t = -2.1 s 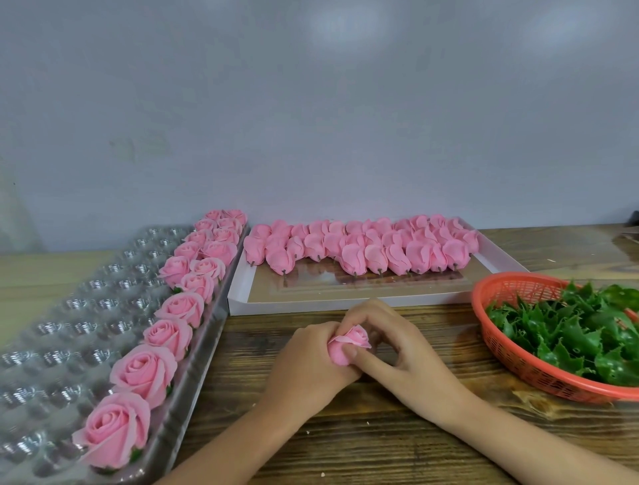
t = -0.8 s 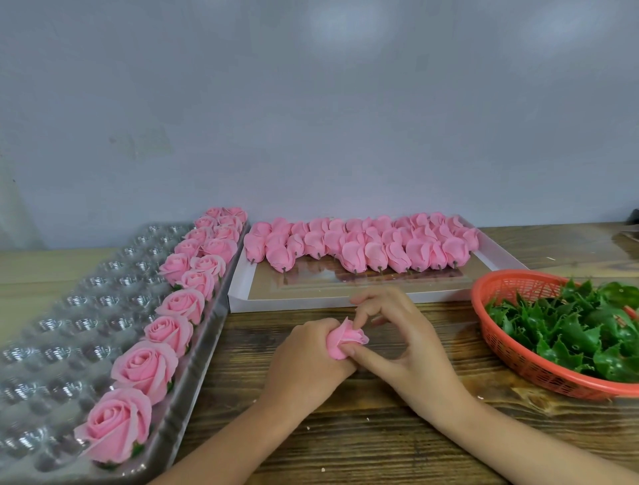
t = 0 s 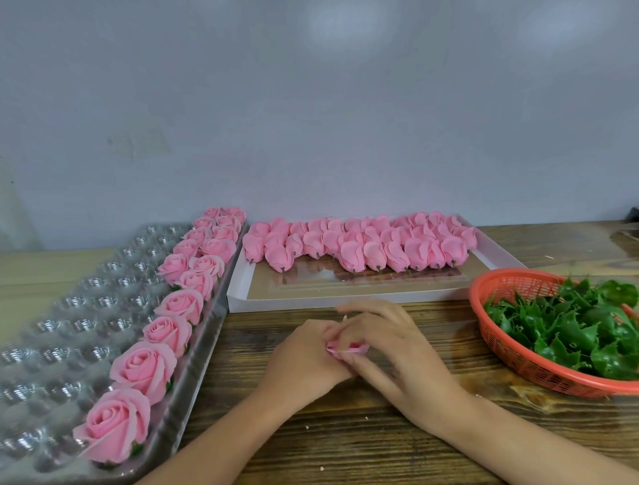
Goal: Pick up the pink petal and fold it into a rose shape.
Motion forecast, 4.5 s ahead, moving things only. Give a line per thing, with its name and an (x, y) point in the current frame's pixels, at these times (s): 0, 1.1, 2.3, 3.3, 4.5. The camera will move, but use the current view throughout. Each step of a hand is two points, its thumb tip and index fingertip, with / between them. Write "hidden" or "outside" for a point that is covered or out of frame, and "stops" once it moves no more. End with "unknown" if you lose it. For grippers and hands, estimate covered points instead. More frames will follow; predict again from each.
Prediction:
pink artificial rose: (346, 347) (333, 317) (343, 321) (360, 311) (350, 337)
left hand: (376, 351)/(367, 355) (360, 330)/(356, 306) (354, 315)/(339, 289) (361, 347)/(353, 327) (358, 352)/(356, 332)
right hand: (341, 344)/(339, 348) (348, 333)/(351, 300) (348, 330)/(354, 308) (357, 316)/(365, 297) (337, 352)/(344, 301)

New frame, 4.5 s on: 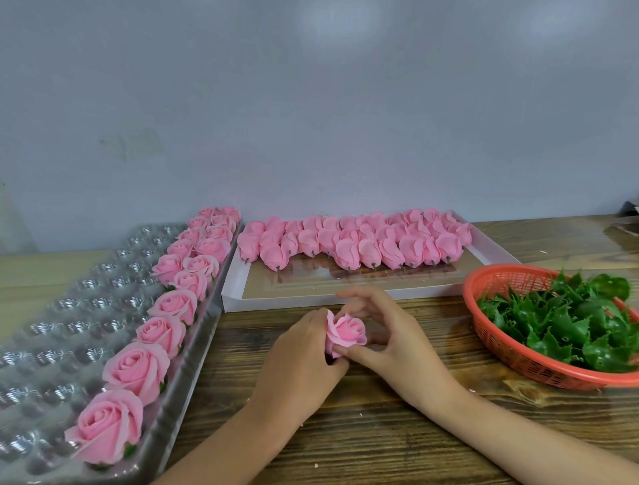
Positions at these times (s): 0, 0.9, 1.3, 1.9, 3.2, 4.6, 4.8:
pink artificial rose: (344, 334) (339, 340) (339, 340) (334, 335) (342, 342) (345, 353) (338, 343)
left hand: (352, 349)/(351, 329) (353, 345)/(346, 335) (354, 340)/(345, 341) (352, 330)/(335, 350) (350, 340)/(343, 339) (358, 350)/(347, 335) (353, 338)/(339, 343)
right hand: (332, 349)/(337, 299) (324, 351)/(330, 333) (323, 356)/(333, 326) (346, 315)/(347, 310) (324, 359)/(330, 315) (342, 328)/(344, 342) (338, 324)/(339, 333)

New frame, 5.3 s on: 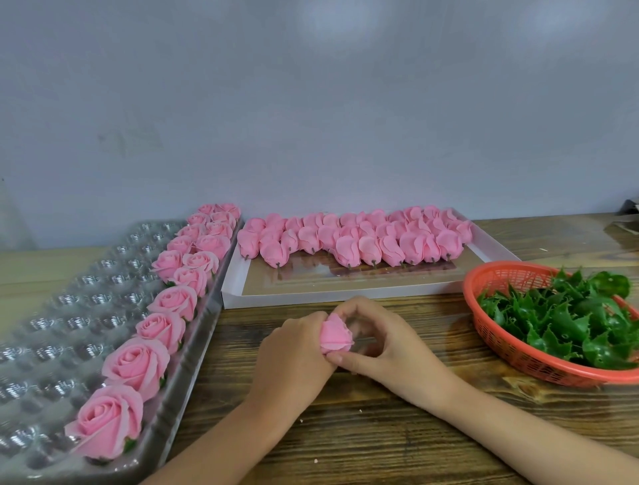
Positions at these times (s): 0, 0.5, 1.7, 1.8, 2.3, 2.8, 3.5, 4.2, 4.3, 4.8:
pink artificial rose: (335, 335) (335, 337) (340, 346) stops
left hand: (348, 338)/(338, 327) (353, 337)/(346, 329) (357, 343)/(345, 329) (359, 340)/(347, 331) (362, 344)/(347, 331) (357, 346)/(343, 342) (360, 340)/(347, 341) (353, 343)/(345, 333) stops
right hand: (327, 357)/(329, 329) (332, 343)/(332, 332) (336, 335)/(340, 334) (335, 336)/(340, 335) (335, 331)/(343, 334) (335, 331)/(344, 332) (337, 333)/(343, 336) (337, 337)/(343, 336) (335, 341)/(340, 339) (333, 343)/(340, 339)

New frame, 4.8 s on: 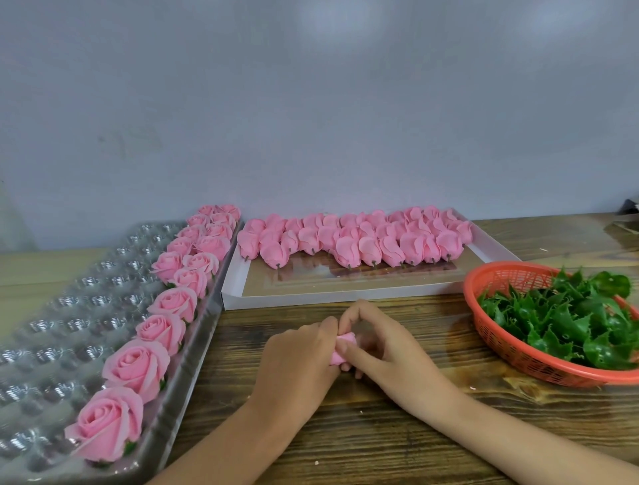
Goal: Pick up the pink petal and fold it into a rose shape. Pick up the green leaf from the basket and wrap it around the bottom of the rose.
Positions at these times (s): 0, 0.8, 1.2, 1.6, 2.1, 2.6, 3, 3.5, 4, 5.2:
pink artificial rose: (342, 349) (340, 351) (341, 352) (333, 352) (297, 311) (288, 303) (286, 304) (289, 304) (290, 305) (297, 305)
green plastic leaf calyx: hidden hidden hidden hidden hidden hidden (527, 299) (530, 288) (531, 242) (349, 330)
left hand: (354, 343)/(347, 336) (359, 342)/(356, 329) (361, 344)/(354, 329) (354, 338)/(356, 327) (324, 300)/(315, 328) (316, 304)/(310, 313) (309, 295)/(312, 317) (311, 291)/(317, 315) (311, 291)/(319, 315) (319, 292)/(325, 324)
right hand: (334, 344)/(340, 340) (335, 349)/(338, 344) (334, 348)/(340, 340) (352, 364)/(332, 351) (522, 272)/(526, 273) (528, 319)/(522, 310) (511, 292)/(520, 290) (524, 276)/(521, 276) (509, 237)/(516, 227) (340, 346)/(337, 317)

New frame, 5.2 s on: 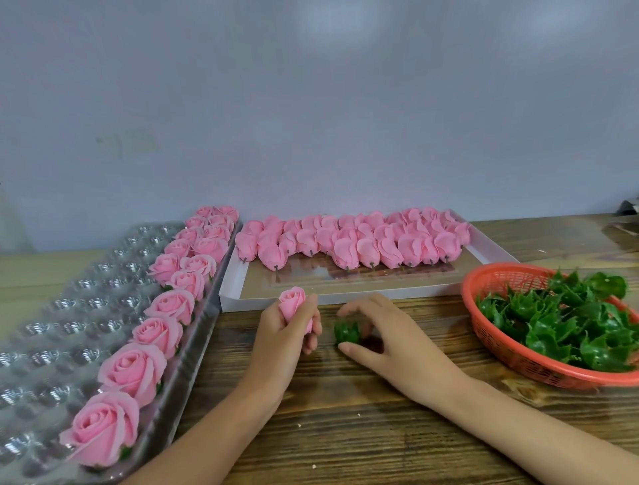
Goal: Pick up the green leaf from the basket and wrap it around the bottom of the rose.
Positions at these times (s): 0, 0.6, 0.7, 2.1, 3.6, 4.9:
pink artificial rose: (295, 307) (304, 310) (307, 313) (313, 311) (307, 309) (307, 308)
green plastic leaf calyx: (346, 332) (322, 354) (316, 359) (326, 337) (324, 329) (324, 325)
left hand: (317, 294)/(322, 326) (326, 301)/(335, 305) (333, 305)/(342, 306) (334, 307)/(345, 300) (329, 301)/(348, 316) (328, 296)/(351, 291)
right hand: (338, 348)/(335, 319) (331, 363)/(332, 364) (325, 366)/(325, 367) (340, 332)/(328, 319) (346, 318)/(323, 313) (342, 325)/(321, 311)

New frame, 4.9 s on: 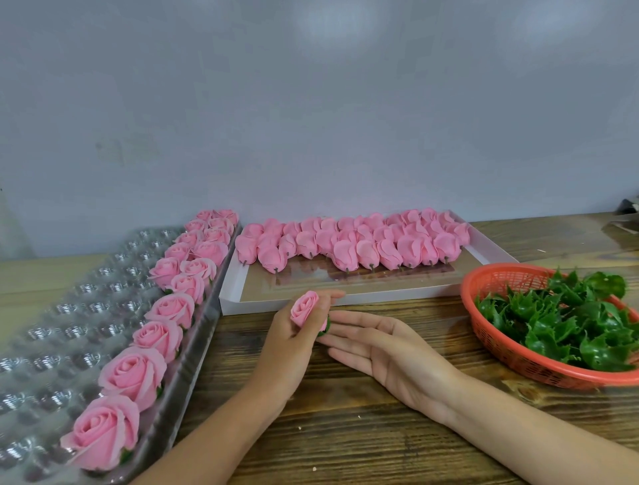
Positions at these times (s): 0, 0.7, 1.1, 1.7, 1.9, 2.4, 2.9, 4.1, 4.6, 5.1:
pink artificial rose: (307, 310) (309, 314) (308, 308) (336, 328) (341, 329) (347, 321) (337, 339) (333, 353) (340, 354) (341, 351)
green plastic leaf calyx: (323, 327) hidden hidden hidden hidden (340, 347) hidden hidden hidden hidden
left hand: (327, 298)/(350, 293) (335, 301)/(339, 275) (334, 298)/(326, 260) (356, 321)/(364, 297) (359, 320)/(366, 332) (383, 361)/(352, 286) (366, 350)/(351, 338) (371, 363)/(360, 371) (373, 361)/(366, 365) (370, 361)/(366, 374)
right hand: (342, 327)/(321, 313) (346, 328)/(325, 307) (341, 328)/(325, 303) (323, 352)/(320, 330) (330, 351)/(323, 330) (339, 332)/(335, 313) (328, 350)/(328, 330) (330, 335)/(323, 342) (327, 345)/(325, 349) (320, 352)/(325, 339)

